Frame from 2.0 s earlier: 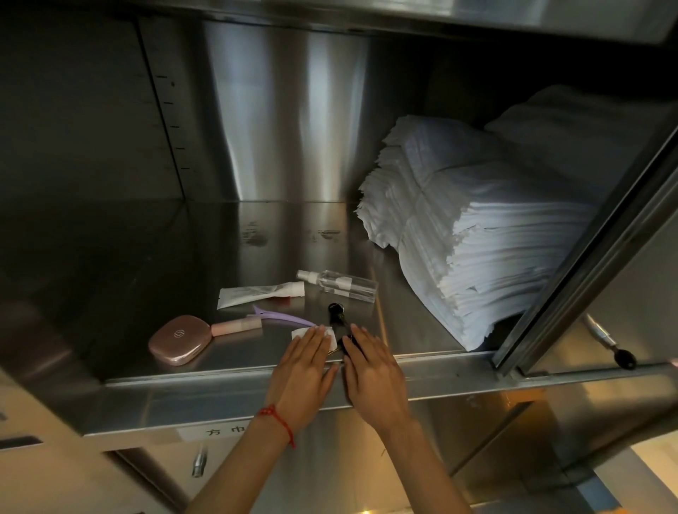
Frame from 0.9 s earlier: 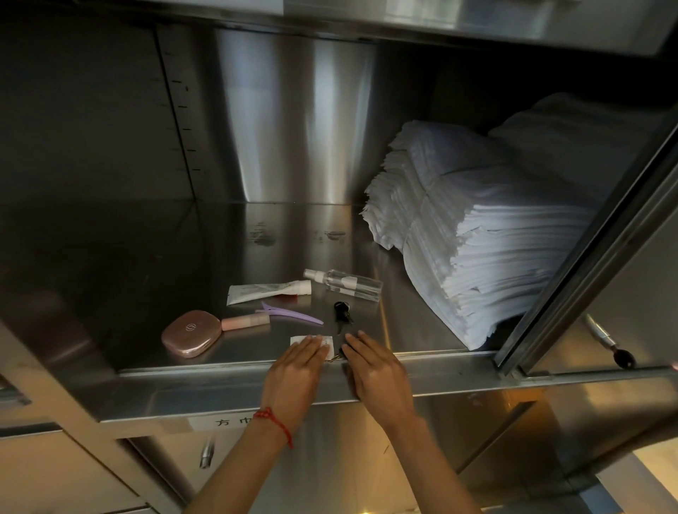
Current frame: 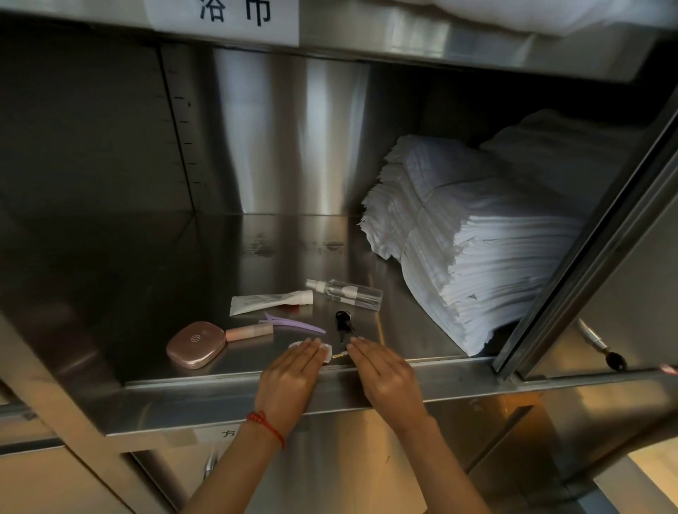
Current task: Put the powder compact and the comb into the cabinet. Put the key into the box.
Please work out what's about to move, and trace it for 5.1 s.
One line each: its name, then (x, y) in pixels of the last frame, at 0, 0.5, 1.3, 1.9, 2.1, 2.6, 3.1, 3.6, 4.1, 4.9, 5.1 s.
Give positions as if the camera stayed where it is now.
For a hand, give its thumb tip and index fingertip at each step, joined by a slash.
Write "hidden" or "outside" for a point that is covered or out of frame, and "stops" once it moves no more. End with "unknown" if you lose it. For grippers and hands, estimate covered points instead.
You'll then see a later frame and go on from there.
small white packet: (312, 349) (330, 359) (491, 401) outside outside outside outside outside outside outside outside
bunch of black-headed keys: (343, 354) (361, 368) (536, 429) outside outside outside outside outside outside outside outside
left hand: (316, 395)/(325, 358) (326, 396)/(342, 365) (476, 405)/(496, 394) outside outside outside outside outside outside outside outside
right hand: (362, 354)/(350, 345) (376, 381)/(368, 361) (544, 429)/(533, 409) outside outside outside outside outside outside outside outside

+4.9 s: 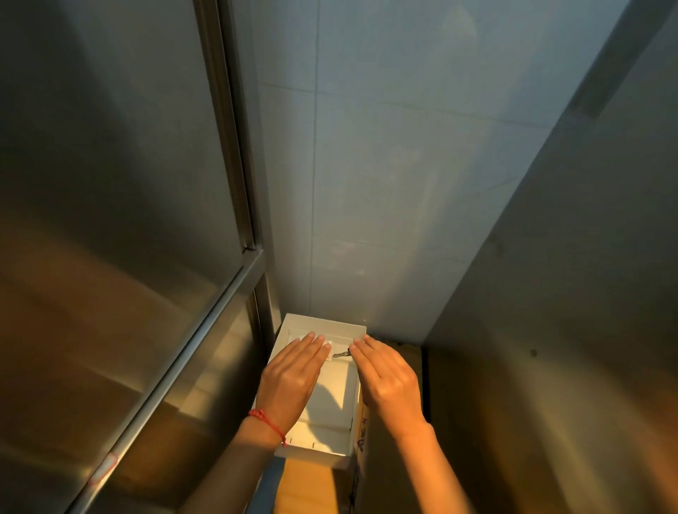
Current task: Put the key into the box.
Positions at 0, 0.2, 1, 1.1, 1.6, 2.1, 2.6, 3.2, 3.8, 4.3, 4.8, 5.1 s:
small white packet: (319, 348) (317, 350) (312, 358) (312, 359) (310, 361) hidden hidden hidden hidden hidden hidden hidden
bunch of black-headed keys: (346, 353) (339, 352) (332, 362) (330, 364) (328, 365) (325, 370) (320, 372) (319, 378) (325, 380) stops
left hand: (319, 390)/(325, 350) (317, 387)/(323, 350) (313, 389)/(315, 359) (312, 389)/(313, 360) (315, 363)/(312, 361) (303, 387)/(309, 366) (303, 400)/(308, 376) (306, 409)/(310, 384) (305, 405)/(305, 380) (311, 396)/(310, 372) (326, 333)/(325, 314) (329, 316)/(324, 295)
right hand: (355, 372)/(353, 349) (348, 369)/(344, 348) (345, 380)/(336, 359) (344, 382)/(334, 361) (340, 391)/(332, 365) (329, 401)/(326, 373) (317, 412)/(320, 386) (320, 385)/(324, 363) (319, 381)/(323, 357) (321, 359)/(327, 345) (336, 333)/(343, 322) (345, 311)/(350, 298)

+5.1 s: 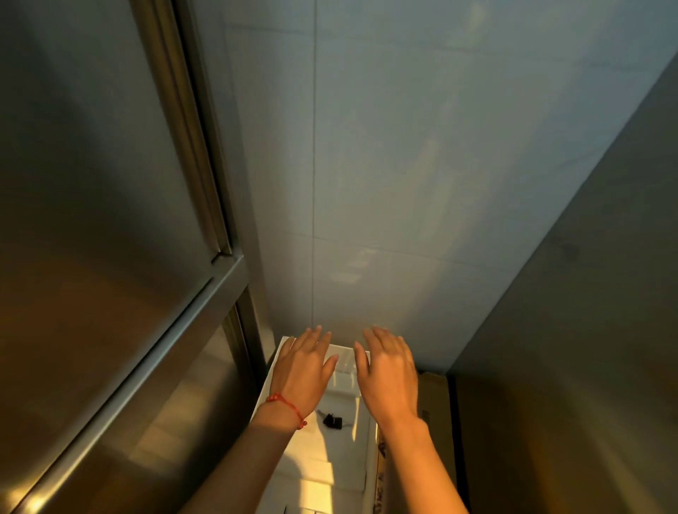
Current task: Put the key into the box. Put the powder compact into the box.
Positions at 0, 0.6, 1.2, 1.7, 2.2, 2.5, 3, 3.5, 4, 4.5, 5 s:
left hand: (336, 345)/(329, 316) (325, 326)/(314, 288) (290, 355)/(284, 290) (215, 493)/(220, 336) unknown
right hand: (357, 340)/(363, 321) (353, 320)/(356, 288) (338, 357)/(358, 298) outside/(334, 358) unknown

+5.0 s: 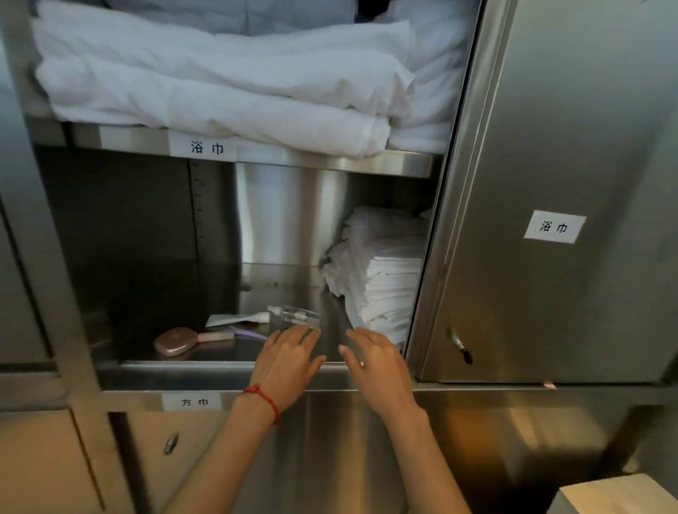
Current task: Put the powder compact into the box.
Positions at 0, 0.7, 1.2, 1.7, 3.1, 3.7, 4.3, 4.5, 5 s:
pink powder compact: (176, 340) (176, 340) (176, 340) (176, 340) (179, 345) (177, 352) (175, 359) (175, 358) (194, 347)
pink lip gloss tube: (215, 336) (215, 336) (215, 336) (215, 336) (205, 343) (203, 354) (201, 360) (203, 358) (218, 339)
left hand: (326, 350)/(321, 318) (233, 343)/(229, 315) (210, 326)/(208, 306) (200, 355)/(200, 334) (185, 374)/(186, 341) (182, 382)/(182, 348) (179, 400)/(179, 358) (180, 399)/(177, 358) (193, 391)/(196, 347)
right hand: (341, 342)/(345, 323) (244, 335)/(243, 314) (221, 326)/(218, 308) (213, 337)/(207, 325) (212, 361)/(201, 345) (196, 378)/(197, 355) (203, 383)/(194, 359) (204, 380)/(198, 354) (217, 347)/(215, 335)

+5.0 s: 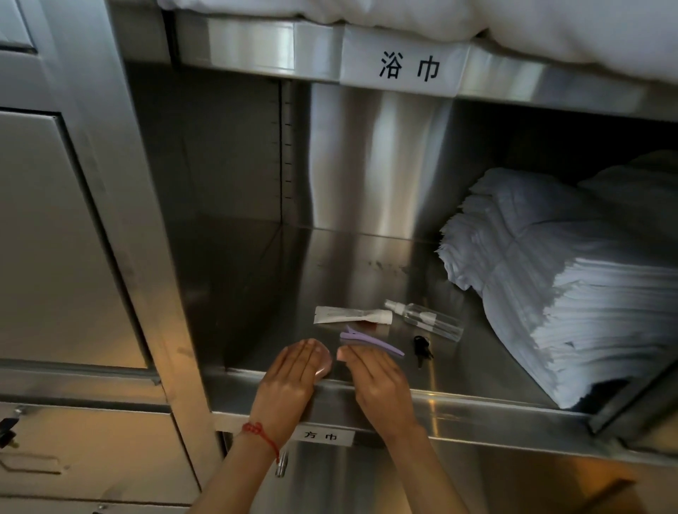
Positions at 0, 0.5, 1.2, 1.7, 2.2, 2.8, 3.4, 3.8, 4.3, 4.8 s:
pink powder compact: (310, 359) (391, 356) (592, 412) outside outside outside outside outside outside outside
pink lip gloss tube: (342, 354) (424, 356) (629, 427) outside outside outside outside outside outside outside
left hand: (311, 415)/(314, 360) (378, 394)/(393, 352) (558, 415)/(587, 398) outside outside outside outside outside outside outside
right hand: (347, 370)/(343, 353) (440, 362)/(427, 349) (632, 442)/(636, 424) outside outside outside outside outside outside outside

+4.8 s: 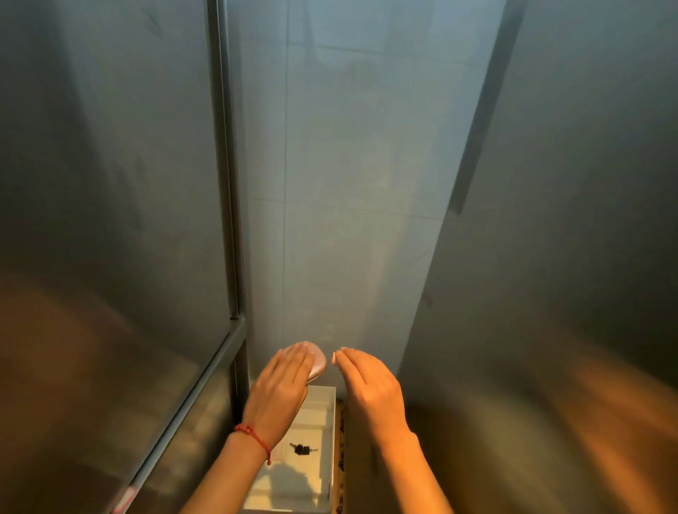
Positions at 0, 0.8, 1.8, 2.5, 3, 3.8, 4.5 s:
pink powder compact: (305, 361) (289, 365) (284, 416) (284, 429) (280, 439) (277, 446) hidden
pink lip gloss tube: (336, 357) (308, 358) (298, 410) (297, 426) (297, 433) hidden hidden
left hand: (293, 404)/(308, 360) (281, 410)/(289, 370) (284, 452)/(285, 420) (287, 435)/(286, 437) (279, 465)/(281, 440) (276, 486)/(277, 456) (292, 436)/(287, 410)
right hand: (340, 372)/(339, 357) (317, 372)/(310, 360) (313, 431)/(300, 409) (298, 454)/(296, 430) (294, 465)/(294, 443) (290, 474)/(295, 445) (297, 449)/(301, 420)

